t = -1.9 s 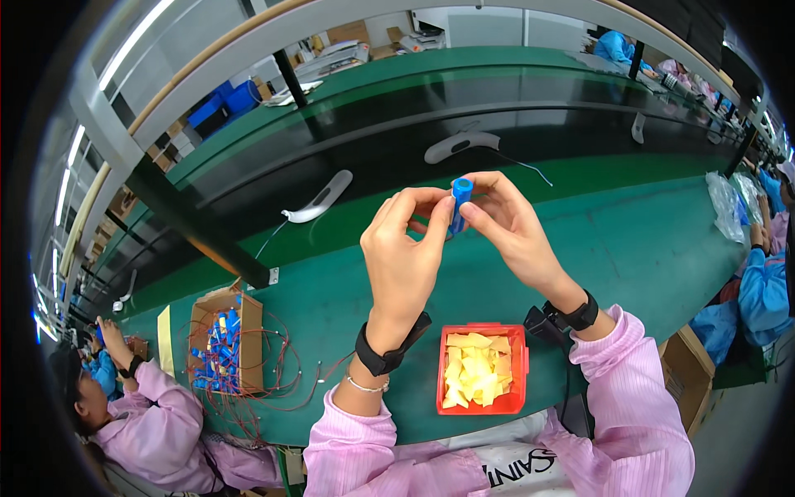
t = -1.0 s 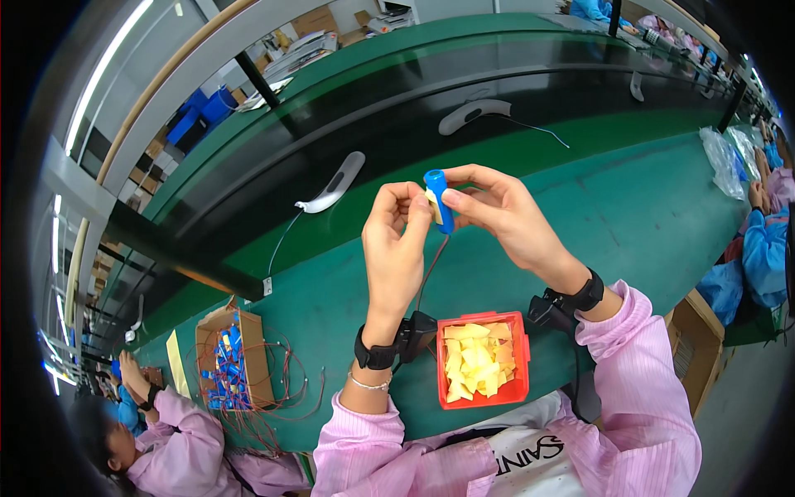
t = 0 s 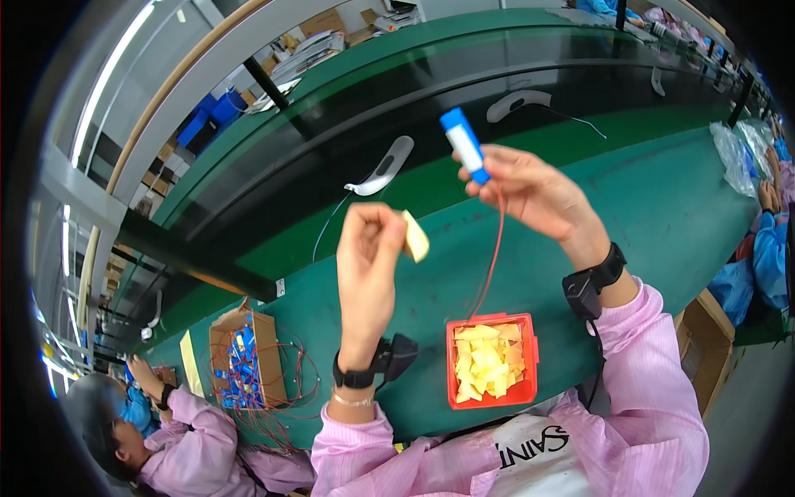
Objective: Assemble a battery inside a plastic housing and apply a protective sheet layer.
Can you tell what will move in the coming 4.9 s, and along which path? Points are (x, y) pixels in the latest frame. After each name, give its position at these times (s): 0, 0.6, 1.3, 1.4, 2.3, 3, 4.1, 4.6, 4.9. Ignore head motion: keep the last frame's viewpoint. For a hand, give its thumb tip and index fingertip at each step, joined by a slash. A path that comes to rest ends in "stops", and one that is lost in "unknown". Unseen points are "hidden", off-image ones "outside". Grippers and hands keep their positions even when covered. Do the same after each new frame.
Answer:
blue battery with red wire: (465, 145) (594, 62) (401, 173) (391, 172) (389, 185) (461, 150) (266, 245) stops
curved white plastic housing: (384, 170) (416, 151) (403, 154) (401, 154) (386, 162) (483, 147) (263, 241) stops
left hand: (398, 219)/(398, 222) (433, 149)/(407, 143) (370, 158)/(410, 133) (370, 157)/(411, 133) (361, 178)/(404, 147) (480, 181)/(455, 139) (284, 180)/(286, 174) (241, 334)/(240, 339) (246, 319)/(245, 325)
right hand: (494, 159)/(461, 155) (562, 110)/(541, 95) (430, 195)/(426, 175) (430, 196)/(427, 175) (433, 221)/(419, 194) (476, 131)/(463, 116) (491, 127)/(469, 128) (526, 104)/(501, 98) (564, 91)/(542, 77)

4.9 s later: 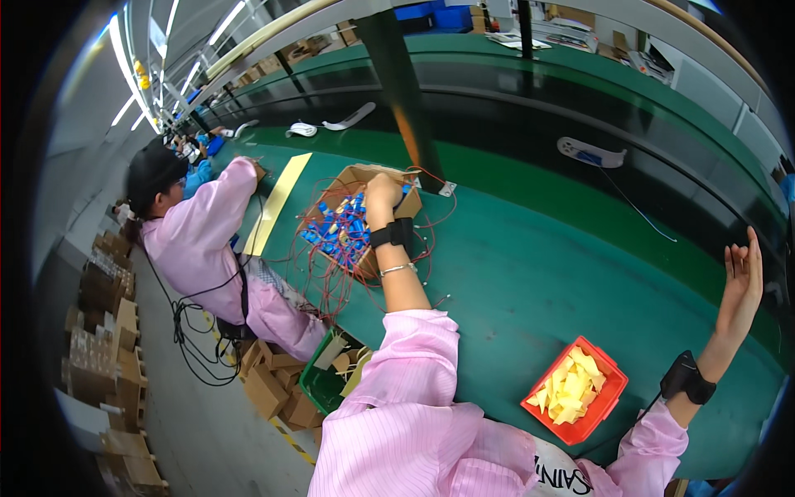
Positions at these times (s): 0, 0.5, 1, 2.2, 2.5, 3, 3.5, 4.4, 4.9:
blue battery with red wire: hidden hidden (464, 108) (697, 208) (639, 221) (637, 226) (636, 225) (713, 208) (760, 234)
curved white plastic housing: (350, 119) (350, 119) (350, 119) (350, 119) (350, 119) (350, 119) (350, 119) (350, 119) (491, 129)
yellow adhesive backing strip: hidden hidden hidden (695, 203) hidden hidden hidden (619, 276) hidden
left hand: (382, 187)/(376, 191) (383, 183)/(377, 188) (439, 103)/(448, 98) (582, 150)/(588, 148) (629, 208)/(628, 201) (632, 213)/(631, 207) (630, 216)/(625, 214) (622, 262)/(623, 261) (495, 137)/(470, 123)
right hand: (755, 252)/(749, 229) (747, 244)/(740, 220) (709, 225)/(700, 211) (708, 211)/(698, 192) (644, 219)/(637, 192) (638, 228)/(637, 200) (632, 235)/(639, 197) (722, 224)/(712, 199) (764, 249)/(758, 224)

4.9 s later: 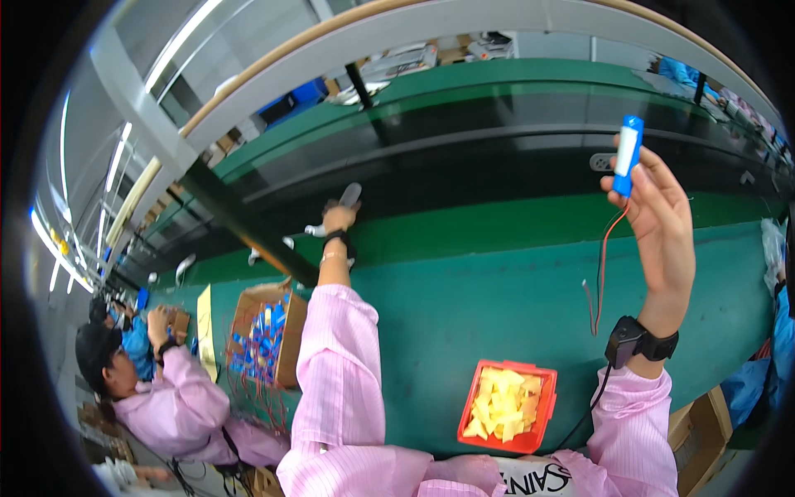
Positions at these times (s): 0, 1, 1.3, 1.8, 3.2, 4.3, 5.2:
blue battery with red wire: (627, 157) (529, 183) (523, 179) (504, 183) (580, 197) hidden (544, 195)
curved white plastic housing: (347, 201) (520, 160) (517, 156) (503, 163) (577, 172) hidden (554, 196)
curved white plastic housing: (256, 255) (256, 255) (256, 255) (256, 255) (256, 255) (256, 255) (408, 326)
left hand: (359, 203)/(335, 200) (480, 180)/(520, 168) (479, 190)/(515, 173) (476, 193)/(516, 180) (513, 180)/(523, 178) (492, 190)/(493, 187) (399, 328)/(400, 334)
right hand: (639, 169)/(621, 146) (520, 214)/(519, 182) (524, 213)/(526, 185) (516, 214)/(514, 189) (564, 198)/(584, 152) (647, 143)/(640, 171) (633, 195)/(638, 167)

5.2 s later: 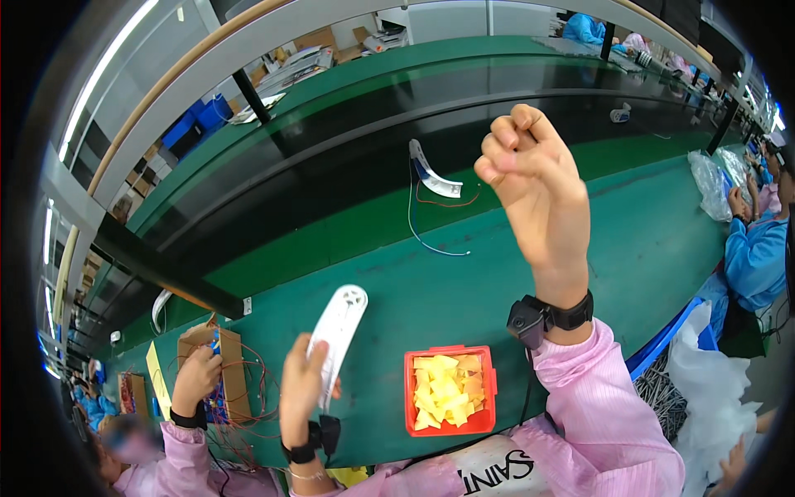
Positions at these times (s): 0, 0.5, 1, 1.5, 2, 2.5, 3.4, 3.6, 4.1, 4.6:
curved white plastic housing: (335, 333) (362, 350) (376, 363) stops
blue battery with red wire: hidden hidden hidden (222, 327) (302, 280) (386, 217) (378, 236) (381, 225) (381, 218) (402, 194)
yellow adhesive backing strip: hidden hidden hidden hidden (304, 269) (379, 214) (366, 235) (369, 225) (363, 221) (357, 217)
left hand: (323, 338)/(327, 343) (366, 365)/(334, 341) (190, 367)/(189, 366) (224, 329)/(218, 329) (300, 299)/(282, 276) (337, 231)/(338, 218) (360, 229)/(355, 219) (359, 225)/(357, 215) (360, 218)/(357, 217) (330, 220)/(349, 215)
right hand: (519, 150)/(522, 120) (512, 260)/(530, 186) (462, 222)/(433, 155) (419, 248)/(402, 226) (356, 283)/(340, 274) (386, 220)/(377, 199) (376, 252)/(373, 209) (377, 242)/(374, 200) (382, 239)/(376, 197) (415, 182)/(387, 170)

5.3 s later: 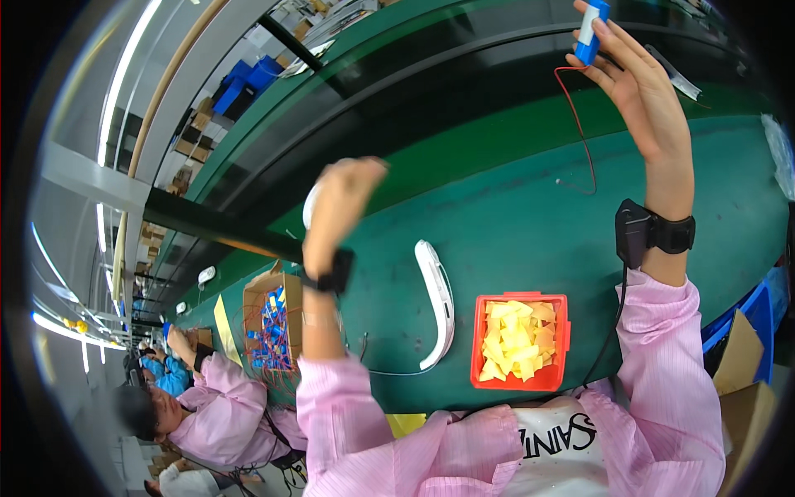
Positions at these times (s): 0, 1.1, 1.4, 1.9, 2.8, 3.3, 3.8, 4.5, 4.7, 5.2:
blue battery with red wire: (590, 31) (409, 111) (467, 122) (395, 135) (353, 146) (365, 148) (379, 149) stops
curved white plastic housing: (311, 205) (381, 103) (422, 94) (393, 129) (369, 160) (367, 146) (395, 146) stops
left hand: (370, 179)/(372, 179) (381, 152)/(401, 128) (370, 141)/(379, 114) unknown
right hand: (609, 27)/(584, 10) (421, 156)/(425, 131) (430, 161)/(439, 157) (412, 116)/(437, 60) (449, 139)/(448, 127) (505, 92)/(500, 90) (541, 68)/(534, 66) (554, 53)/(544, 51) (551, 54)/(541, 52) (453, 135)/(435, 110)

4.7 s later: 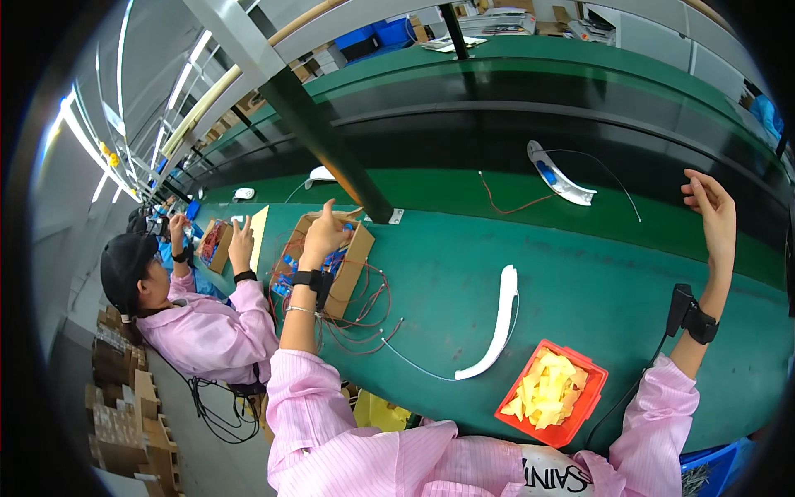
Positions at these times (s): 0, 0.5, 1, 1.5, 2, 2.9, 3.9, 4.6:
blue battery with red wire: hidden (413, 169) (664, 181) (632, 183) (623, 180) (608, 171) (758, 175) (739, 166)
yellow adhesive backing strip: hidden (402, 172) (655, 179) (621, 184) (611, 180) (593, 173) hidden hidden
curved white plastic housing: (320, 175) (320, 175) (320, 175) (320, 175) (320, 175) (320, 175) (320, 175) (487, 158)
left hand: (345, 231)/(334, 200) (369, 160)/(394, 159) (580, 211)/(590, 207) (617, 177)/(619, 169) (614, 178)/(609, 174) (584, 153)/(588, 162) (505, 177)/(504, 172) (473, 139)/(469, 129)
right hand: (694, 180)/(686, 172) (613, 201)/(608, 173) (665, 193)/(660, 163) (628, 197)/(630, 159) (620, 199)/(628, 159) (621, 203)/(612, 169) (762, 206)/(753, 177) (743, 193)/(731, 167)

